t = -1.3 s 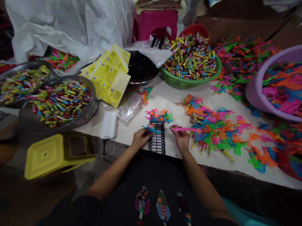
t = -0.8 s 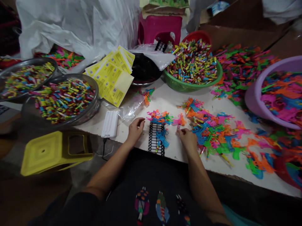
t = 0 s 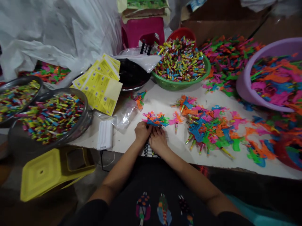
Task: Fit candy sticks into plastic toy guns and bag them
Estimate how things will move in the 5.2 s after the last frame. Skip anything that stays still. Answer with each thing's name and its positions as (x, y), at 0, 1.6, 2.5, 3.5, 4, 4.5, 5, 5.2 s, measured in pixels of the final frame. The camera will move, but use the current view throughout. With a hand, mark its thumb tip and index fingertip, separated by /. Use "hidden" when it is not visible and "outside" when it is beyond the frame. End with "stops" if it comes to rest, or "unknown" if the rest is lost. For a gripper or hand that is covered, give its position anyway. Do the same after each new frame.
blue and pink toy gun: (151, 123) (120, 100) (142, 120) (151, 122) hidden hidden hidden hidden
left hand: (151, 124)/(148, 126) (127, 109)/(132, 108) (150, 125)/(147, 123) (151, 125)/(149, 127) (129, 106)/(130, 103) (131, 102)/(131, 102) (144, 102)/(142, 101) (141, 99)/(137, 97)
right hand: (149, 136)/(150, 128) (150, 136)/(149, 127) (151, 138)/(151, 130) (151, 138)/(151, 129) (155, 139)/(153, 130) stops

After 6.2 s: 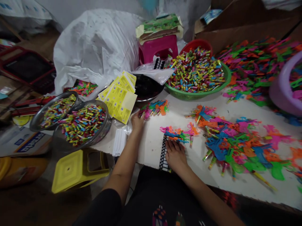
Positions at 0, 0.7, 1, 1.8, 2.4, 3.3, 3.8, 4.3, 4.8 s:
left hand: (145, 114)/(142, 110) (142, 112)/(141, 110) (140, 115)/(140, 110) (145, 113)/(145, 114) (146, 116)/(145, 117) (133, 113)/(131, 109) (134, 115)/(130, 110) (142, 115)/(142, 113) (155, 120)/(155, 118)

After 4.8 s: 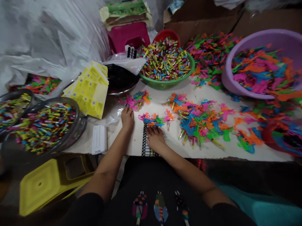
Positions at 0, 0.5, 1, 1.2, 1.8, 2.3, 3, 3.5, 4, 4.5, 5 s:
blue toy gun with candy stick: hidden (159, 140) (140, 130) (141, 125) (144, 122) (146, 125) hidden hidden hidden hidden hidden
pink toy gun with candy stick: (168, 117) (168, 117) (166, 117) (176, 123) (161, 128) (159, 126) hidden hidden hidden hidden hidden
blue toy gun with orange tip: hidden hidden hidden hidden hidden hidden (182, 123) (168, 142) (157, 146) (143, 133) (143, 129)
green toy gun with candy stick: hidden hidden hidden hidden hidden hidden hidden hidden (188, 132) (179, 133) (165, 135)
left hand: (134, 112)/(134, 110) (160, 149)/(156, 147) (144, 130)/(143, 127) (146, 127)/(144, 127) (147, 127)/(145, 127) (147, 128)/(146, 129) (168, 142)/(170, 139) (166, 144)/(170, 142) (152, 150)/(153, 146) (145, 135)/(145, 133) (145, 131)/(144, 131)
right hand: (148, 138)/(146, 129) (168, 132)/(166, 134) (166, 123)/(168, 124) (172, 122)/(174, 124) (157, 131)/(158, 130) (157, 129)/(158, 130) (176, 130)/(179, 134) (167, 145)/(166, 144) (180, 139)/(181, 144) (176, 136)/(176, 133) (163, 134)/(162, 130)

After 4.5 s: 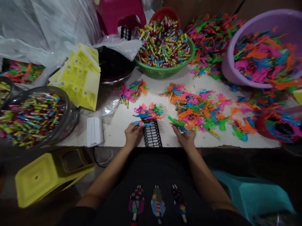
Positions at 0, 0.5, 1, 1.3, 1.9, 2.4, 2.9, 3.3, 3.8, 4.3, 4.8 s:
green toy gun with candy stick: (177, 123) (162, 126) (157, 120) (157, 121) (155, 119) hidden hidden hidden hidden hidden hidden
orange and pink toy gun: hidden hidden hidden hidden hidden (172, 124) (149, 132) (143, 122) stops
orange toy gun with candy stick: hidden hidden hidden hidden hidden hidden (169, 108) (177, 122) (162, 125) (163, 125) (160, 124)
left hand: (142, 126)/(142, 124) (143, 123)/(141, 122) (144, 122)/(142, 123) (144, 122)/(142, 123) (142, 125)/(141, 124) (170, 134)/(170, 133) (147, 136)/(148, 132) (142, 126)/(142, 124) (143, 126)/(141, 124) stops
right hand: (174, 126)/(174, 123) (160, 125)/(160, 121) (157, 122)/(157, 120) (157, 122)/(156, 120) (165, 122)/(166, 124) (168, 135)/(167, 140) (169, 112)/(171, 114) (170, 120)/(171, 118) (158, 124)/(157, 122) stops

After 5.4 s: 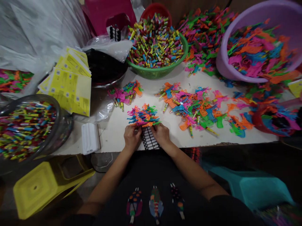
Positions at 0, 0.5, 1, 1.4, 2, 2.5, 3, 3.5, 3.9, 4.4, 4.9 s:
orange toy gun with candy stick: hidden hidden (168, 103) (158, 134) (135, 133) (139, 127) (139, 127) (139, 127) (140, 127) hidden hidden
blue toy gun with orange tip: hidden hidden hidden hidden (167, 112) (178, 121) (157, 128) (155, 127) (153, 127) hidden hidden
left hand: (140, 127)/(139, 129) (140, 128)/(139, 129) (151, 139)/(151, 139) (160, 143)/(160, 143) (138, 136)/(136, 133) (140, 130)/(138, 129) (140, 130)/(138, 129) (141, 130)/(140, 129) (141, 130)/(139, 131) (137, 134)/(133, 131) (139, 129)/(139, 128)
right hand: (151, 126)/(152, 127) (151, 126)/(153, 128) (165, 108)/(166, 111) (161, 145)/(160, 146) (170, 104)/(168, 105) (171, 123)/(172, 121) (155, 130)/(153, 128) (154, 129)/(154, 130) (153, 128)/(154, 129) (160, 128)/(158, 129) (143, 127)/(141, 124)

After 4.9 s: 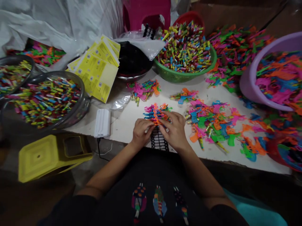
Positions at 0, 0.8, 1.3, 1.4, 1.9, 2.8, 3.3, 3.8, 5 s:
blue toy gun with orange tip: hidden hidden (193, 109) (182, 122) (148, 134) (151, 126) (150, 126) (151, 126) hidden
green toy gun with orange tip: hidden hidden hidden hidden hidden (177, 134) (167, 135) (165, 128) hidden
left hand: (154, 126)/(155, 124) (153, 124)/(151, 120) (160, 139)/(161, 135) (165, 143)/(166, 138) (148, 136)/(147, 135) (151, 129)/(148, 130) (151, 129)/(149, 129) (154, 131)/(148, 127) (164, 144)/(164, 141)
right hand: (159, 124)/(157, 121) (183, 114)/(184, 110) (186, 123)/(194, 118) (179, 134)/(184, 130) (191, 119)/(195, 117) (172, 137)/(172, 133) (169, 136)/(164, 132) (163, 130)/(164, 130) (167, 144)/(168, 146)

